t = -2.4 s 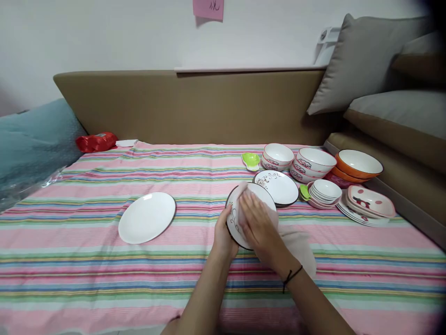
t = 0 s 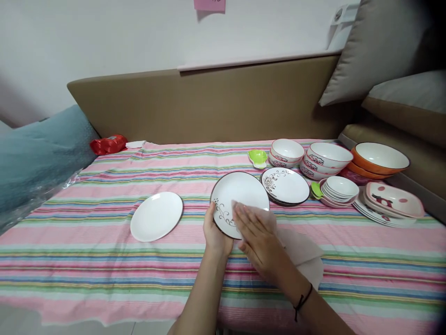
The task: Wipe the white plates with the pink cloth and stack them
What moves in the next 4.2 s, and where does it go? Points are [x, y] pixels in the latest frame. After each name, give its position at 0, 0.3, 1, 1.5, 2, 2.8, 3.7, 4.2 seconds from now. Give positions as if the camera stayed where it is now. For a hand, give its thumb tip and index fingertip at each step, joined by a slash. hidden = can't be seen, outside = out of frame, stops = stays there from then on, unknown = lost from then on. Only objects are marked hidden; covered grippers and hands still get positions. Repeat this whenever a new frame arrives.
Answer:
white floral plate with dark rim: [240, 205] [232, 204] [236, 204] [232, 205] [228, 206] [245, 216] [247, 213] [232, 208]
pale pink cloth: [287, 244] [282, 243] [282, 239] [269, 239] [269, 235] [276, 234] [257, 233] [252, 233]
right hand: [235, 244]/[230, 214] [250, 229]/[235, 211] [234, 234]/[227, 212] [227, 253]/[220, 221] [231, 242]/[224, 217] [247, 217]/[248, 192] [215, 250]/[211, 213] [244, 235]/[236, 211]

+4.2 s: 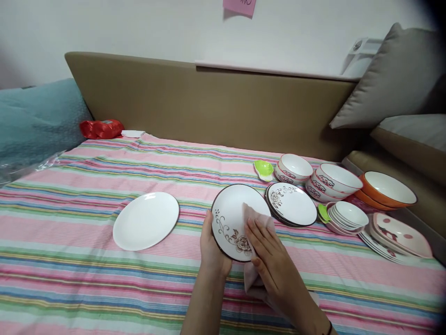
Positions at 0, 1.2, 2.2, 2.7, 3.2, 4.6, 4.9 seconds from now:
white floral plate with dark rim: [240, 222] [238, 222] [253, 232] [248, 228] [240, 221] [253, 227] [240, 224]
pale pink cloth: [263, 257] [260, 256] [274, 236] [266, 251] [260, 250] [266, 250] [264, 255]
left hand: [211, 210]/[228, 202] [212, 211]/[227, 204] [231, 213]/[246, 209] [223, 210]/[239, 206] [220, 212]/[231, 213] [225, 212]/[248, 217] [211, 206]/[233, 202]
right hand: [253, 258]/[247, 227] [248, 247]/[252, 219] [245, 248]/[252, 210] [251, 241]/[262, 210] [225, 286]/[221, 238] [228, 288]/[228, 235] [258, 250]/[246, 220]

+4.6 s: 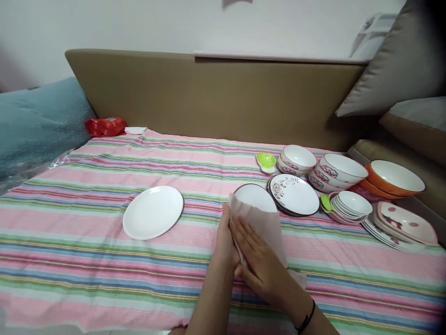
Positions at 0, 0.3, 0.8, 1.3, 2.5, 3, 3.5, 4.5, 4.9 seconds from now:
white floral plate with dark rim: [254, 216] [242, 213] [240, 212] [270, 205] [277, 220] [280, 233] [262, 222] [275, 230] [273, 225]
pale pink cloth: [266, 237] [264, 242] [270, 243] [298, 263] [287, 257] [289, 265] [277, 261] [287, 263] [283, 260]
left hand: [226, 203]/[249, 207] [213, 198]/[234, 193] [213, 200]/[227, 193] [241, 198]/[237, 191] [277, 227]/[274, 217] [291, 237]/[286, 237] [242, 205]/[246, 212] [247, 209]/[253, 225] [244, 212]/[247, 233]
right hand: [230, 271]/[229, 224] [259, 238]/[247, 210] [260, 231]/[246, 214] [292, 215]/[289, 201] [297, 210]/[287, 197] [301, 207]/[299, 225] [294, 213]/[277, 220] [308, 194]/[299, 216] [308, 198]/[298, 218]

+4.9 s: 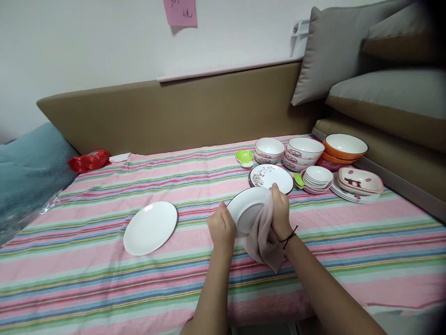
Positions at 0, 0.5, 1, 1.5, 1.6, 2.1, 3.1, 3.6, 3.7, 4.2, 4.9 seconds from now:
white floral plate with dark rim: [250, 211] [250, 219] [248, 221] [239, 221] [233, 231] [241, 216] [239, 220] [246, 219] [248, 218] [246, 229] [251, 218]
pale pink cloth: [263, 237] [262, 241] [259, 244] [255, 244] [246, 246] [254, 241] [252, 242] [258, 241] [258, 239] [255, 246] [259, 243]
left hand: [225, 207]/[231, 224] [226, 204]/[234, 219] [233, 204]/[238, 220] [207, 208]/[212, 228] [212, 210]/[214, 232] [212, 206]/[222, 225] [211, 206]/[218, 227] [216, 209]/[228, 225] [217, 207]/[229, 225] [235, 210]/[238, 232] [223, 207]/[223, 209]
right hand: [271, 183]/[270, 200] [267, 186]/[265, 204] [255, 188]/[257, 183] [255, 211]/[254, 217] [238, 207]/[241, 224] [251, 185]/[254, 180] [271, 187]/[269, 192] [262, 185]/[266, 205] [270, 185]/[273, 204] [254, 196]/[257, 213] [264, 190]/[265, 207]

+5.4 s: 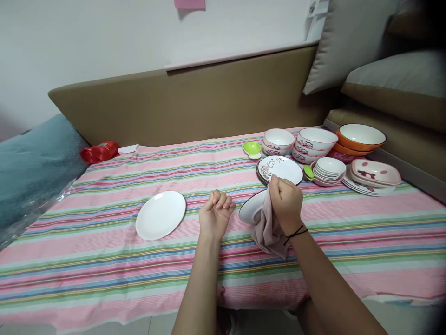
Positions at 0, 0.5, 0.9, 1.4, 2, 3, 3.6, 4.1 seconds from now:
white floral plate with dark rim: [259, 207] [258, 206] [259, 206] [263, 202] [258, 202] [255, 202] [264, 201] [247, 212]
pale pink cloth: [268, 230] [268, 230] [268, 230] [271, 226] [269, 226] [263, 228] [273, 225] [254, 228]
left hand: [215, 189]/[214, 205] [215, 193]/[213, 202] [233, 197]/[235, 199] [246, 200]/[250, 197] [244, 207]/[243, 205] [247, 203]/[248, 190] [247, 197]/[251, 204] [242, 202]/[237, 216]
right hand: [274, 177]/[274, 195] [273, 178]/[274, 195] [274, 177]/[275, 194] [289, 174]/[288, 194] [277, 173]/[272, 181] [274, 179]/[269, 195] [297, 173]/[293, 190] [254, 187]/[253, 199]

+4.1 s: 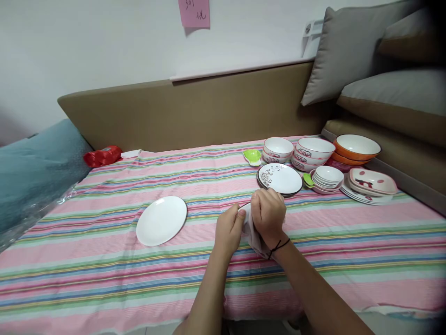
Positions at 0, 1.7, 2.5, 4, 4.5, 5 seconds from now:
white floral plate with dark rim: [249, 219] [242, 211] [228, 207] [227, 199] [221, 201] [227, 203]
pale pink cloth: [256, 234] [248, 229] [242, 223] [241, 209] [242, 226] [246, 234]
left hand: [244, 208]/[239, 222] [232, 201]/[253, 197] [214, 202]/[229, 194] [202, 202]/[224, 196] [201, 199]/[219, 188] [207, 198]/[227, 191]
right hand: [256, 194]/[255, 206] [240, 216]/[232, 196] [233, 209]/[229, 188] [215, 229]/[205, 205] [238, 211]/[236, 188] [238, 217]/[221, 207]

